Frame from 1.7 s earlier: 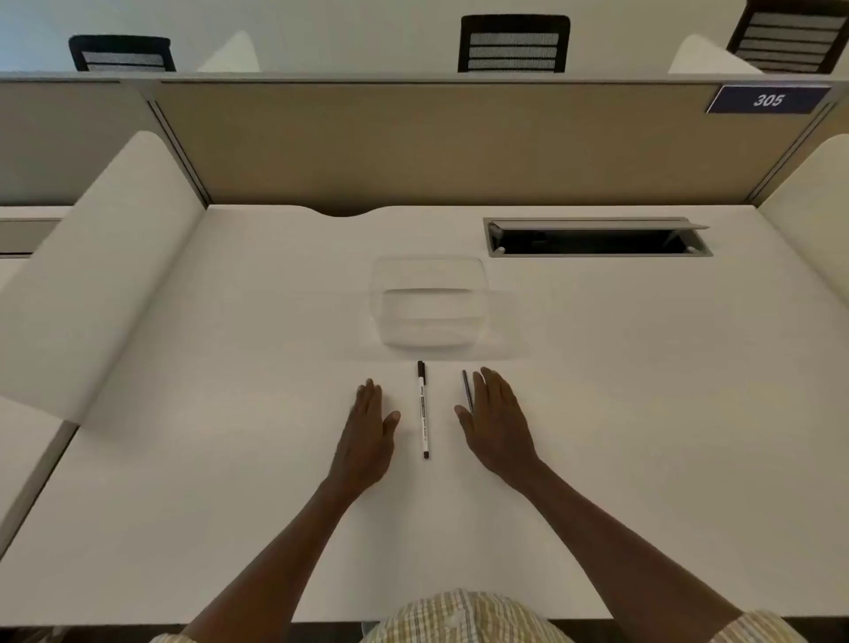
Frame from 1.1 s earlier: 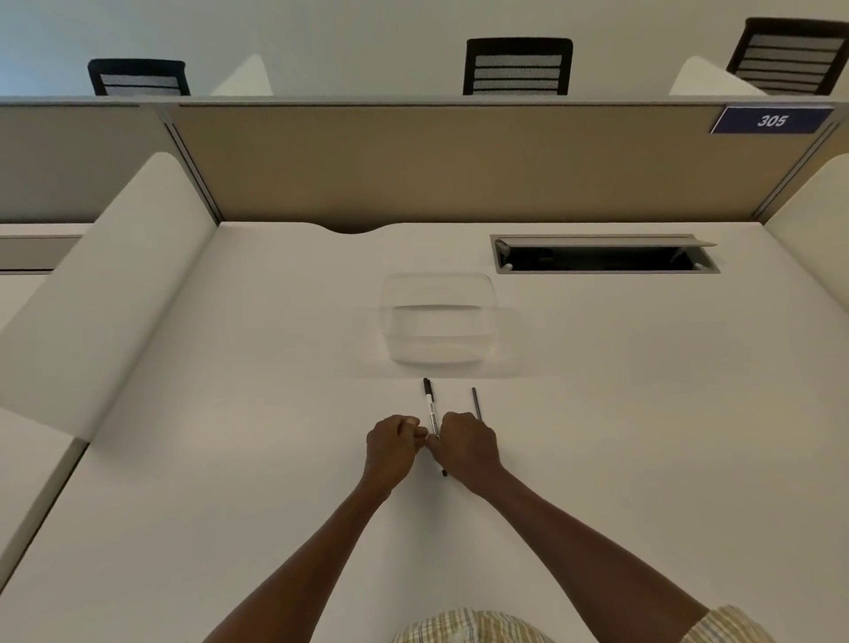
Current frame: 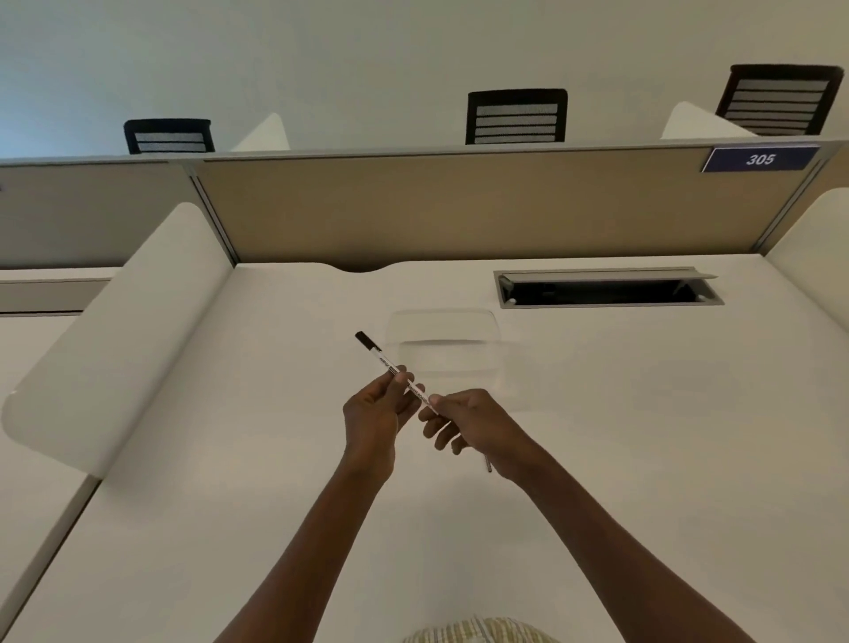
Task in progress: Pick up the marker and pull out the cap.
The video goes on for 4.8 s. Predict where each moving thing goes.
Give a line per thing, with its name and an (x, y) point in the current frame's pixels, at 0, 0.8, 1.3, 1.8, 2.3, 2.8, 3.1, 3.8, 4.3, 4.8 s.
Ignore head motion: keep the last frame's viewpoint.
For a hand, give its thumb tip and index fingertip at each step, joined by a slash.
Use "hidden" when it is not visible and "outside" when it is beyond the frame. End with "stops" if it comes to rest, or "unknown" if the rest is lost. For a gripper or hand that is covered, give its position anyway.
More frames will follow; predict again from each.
white marker with black cap: (405, 378) (389, 344) (378, 344) (388, 333) (382, 345) (388, 334) (376, 341) (379, 345) (381, 327) (372, 343)
left hand: (405, 377)/(409, 373) (406, 361)/(417, 351) (410, 354)/(418, 345) (407, 351)/(421, 343) (413, 354)/(424, 345) (398, 339)/(412, 331) (397, 349)/(400, 335) (398, 345)/(404, 333) (396, 334)/(405, 322) (391, 342)/(395, 331)
right hand: (432, 396)/(423, 423) (419, 372)/(420, 401) (440, 370)/(430, 377) (424, 362)/(423, 387) (443, 372)/(425, 354) (430, 356)/(410, 382) (430, 365)/(427, 386) (438, 349)/(441, 369) (429, 347)/(424, 371) (436, 358)/(435, 369)

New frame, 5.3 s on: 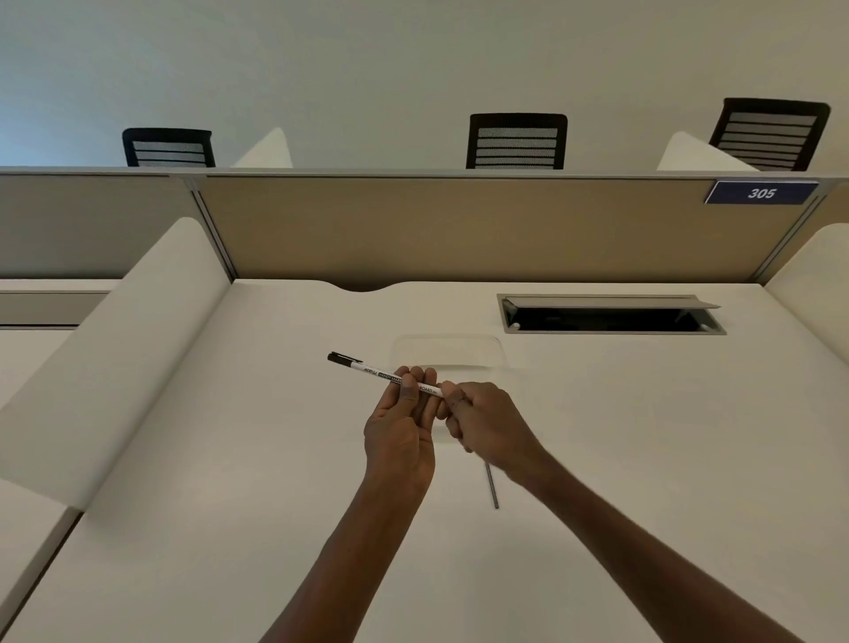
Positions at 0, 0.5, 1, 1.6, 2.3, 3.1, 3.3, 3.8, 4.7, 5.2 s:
white marker with black cap: (391, 377) (389, 373) (391, 373) (388, 368) (387, 359) (383, 354) (391, 350) (384, 358) (389, 347) (388, 348)
left hand: (411, 380)/(417, 368) (412, 380)/(417, 366) (408, 375)/(415, 362) (409, 375)/(413, 361) (405, 364)/(411, 352) (400, 359)/(407, 344) (410, 358)/(418, 342) (406, 362)/(411, 349) (410, 353)/(418, 340) (405, 354)/(413, 339)
right hand: (444, 384)/(442, 418) (449, 396)/(446, 419) (444, 393)/(451, 407) (441, 380)/(439, 412) (450, 356)/(432, 402) (440, 377)/(430, 372) (444, 377)/(433, 385) (445, 386)/(445, 391) (449, 377)/(448, 398) (439, 367)/(437, 393)

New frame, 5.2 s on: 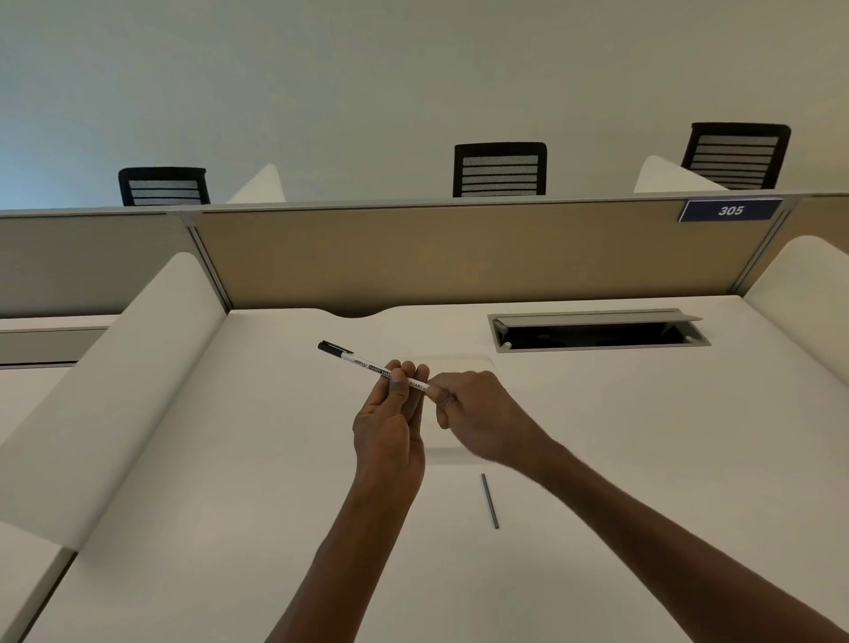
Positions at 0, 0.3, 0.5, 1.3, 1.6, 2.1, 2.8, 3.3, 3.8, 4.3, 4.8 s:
white marker with black cap: (382, 371) (380, 375) (380, 380) (375, 397) (371, 402) (375, 403) (375, 420) (380, 427) (383, 426) stops
black marker end cap: hidden (449, 395) (448, 398) (446, 412) (445, 414) (449, 417) (450, 423) (457, 421) (460, 424) (459, 419) (461, 416)
left hand: (399, 376)/(406, 362) (396, 376)/(405, 363) (400, 382)/(406, 369) (395, 398)/(402, 383) (393, 403)/(399, 389) (397, 404)/(405, 390) (396, 415)/(402, 404) (399, 420)/(408, 410) (403, 420)/(410, 411) (404, 417)/(415, 409) (406, 414)/(416, 407)
right hand: (432, 387)/(431, 413) (451, 369)/(437, 413) (449, 386)/(439, 420) (454, 404)/(447, 420) (454, 420)/(451, 410) (460, 412)/(454, 427) (451, 429)/(451, 407) (454, 427)/(449, 414) (457, 423)/(452, 417) (462, 412)/(460, 414) (469, 414)/(464, 406)

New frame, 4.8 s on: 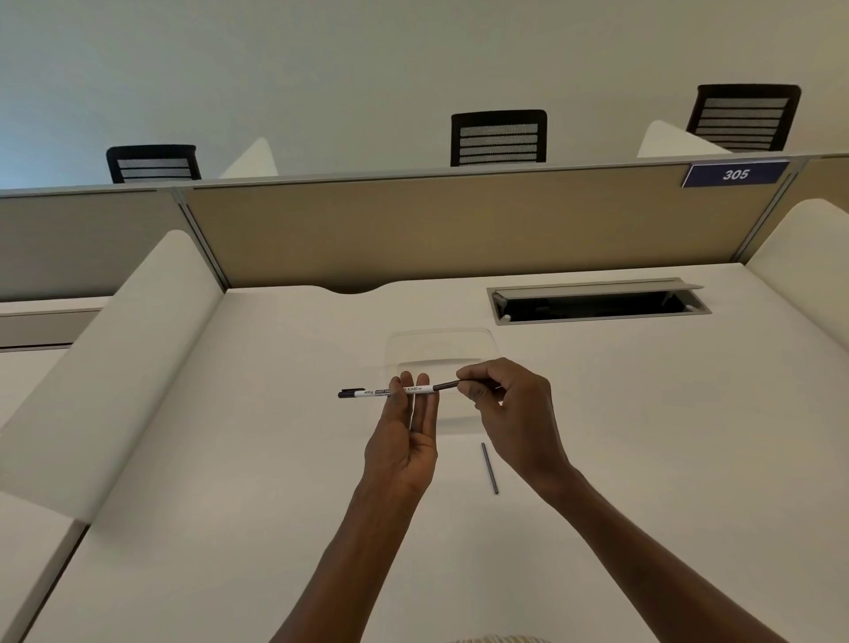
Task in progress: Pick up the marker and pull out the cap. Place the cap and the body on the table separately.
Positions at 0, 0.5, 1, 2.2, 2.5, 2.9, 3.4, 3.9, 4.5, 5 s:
white marker with black cap: (386, 391) (385, 393) (378, 420) (362, 454) (367, 449) (398, 447) (445, 436) (464, 421) (472, 431) (474, 437)
black marker end cap: (459, 383) (461, 385) (475, 436) (466, 470) stops
left hand: (404, 384)/(414, 376) (402, 385)/(411, 378) (389, 410)/(399, 403) (370, 446)/(384, 439) (375, 442)/(390, 434) (401, 439)/(414, 437) (442, 429)/(457, 432) (397, 442)/(409, 458) (393, 492)/(366, 456) (394, 493)/(366, 455)
right hand: (467, 381)/(462, 373) (469, 380)/(465, 379) (479, 438)/(473, 433) (467, 480)/(478, 489) (485, 482)/(491, 488) (469, 439)/(468, 451) (446, 424)/(444, 427) (469, 413)/(469, 414) (486, 418)/(497, 407) (489, 419)/(504, 405)

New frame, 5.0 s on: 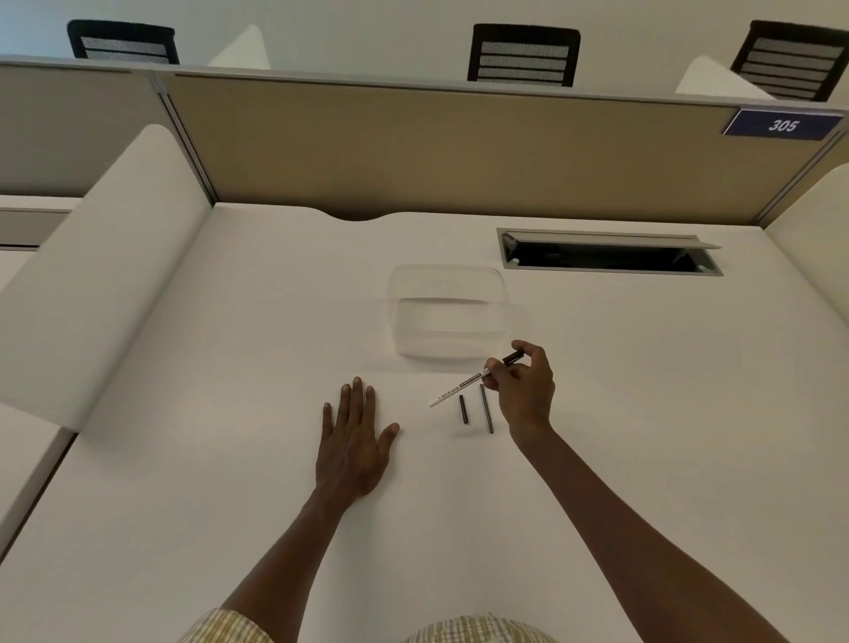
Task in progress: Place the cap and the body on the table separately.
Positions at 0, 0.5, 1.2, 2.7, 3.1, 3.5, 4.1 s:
white marker with black cap: (478, 378) (452, 391) (439, 398) (440, 369) (441, 370) (446, 367) (465, 370)
blue ink refill: hidden hidden hidden (422, 402) (424, 399) (426, 395) (460, 401)
right hand: (495, 361)/(511, 348) (455, 378)/(459, 357) (444, 386)/(438, 361) (448, 355)/(444, 330) (451, 356)/(448, 332) (457, 355)/(455, 331) (481, 354)/(480, 328)

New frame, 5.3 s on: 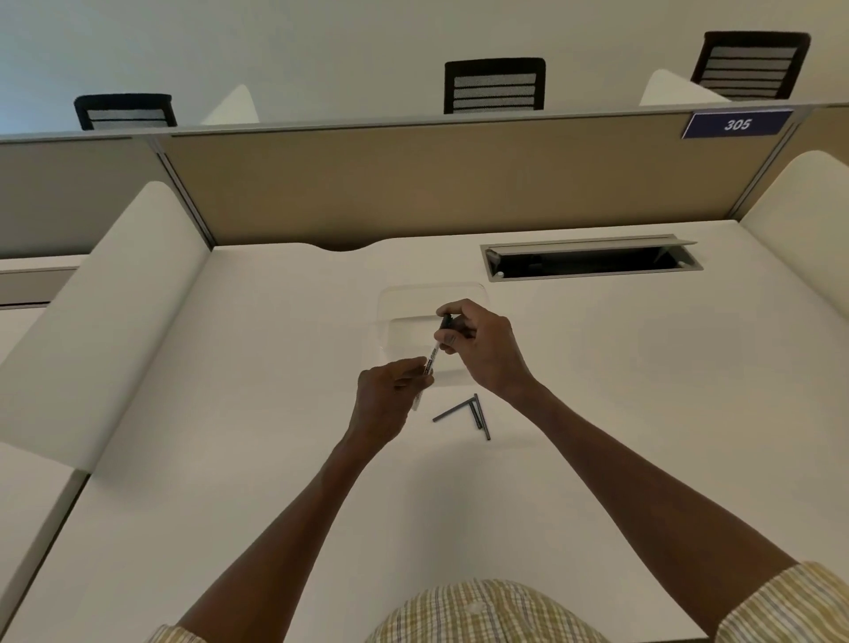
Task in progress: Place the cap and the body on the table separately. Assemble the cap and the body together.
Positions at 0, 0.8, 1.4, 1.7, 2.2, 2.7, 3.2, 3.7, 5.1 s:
white marker with black cap: (431, 361) (380, 364) (381, 356) (377, 353) (371, 341) (370, 332) (370, 339) (380, 340) (387, 388)
blue ink refill: (454, 410) (453, 408) (452, 411) (443, 394) (429, 331) (433, 335) (434, 343) stops
left hand: (428, 381)/(425, 364) (387, 375)/(385, 366) (386, 369)/(388, 358) (381, 367)/(383, 354) (378, 353)/(379, 342) (379, 343)/(379, 332) (376, 352)/(377, 341) (389, 353)/(390, 344) (396, 401)/(396, 391)
right hand: (441, 332)/(441, 316) (468, 402)/(465, 402) (465, 403)/(466, 411) (456, 389)/(454, 393) (443, 331)/(443, 333) (447, 326)/(440, 330) (449, 322)/(439, 327) (456, 308)/(453, 318) (497, 410)/(497, 407)

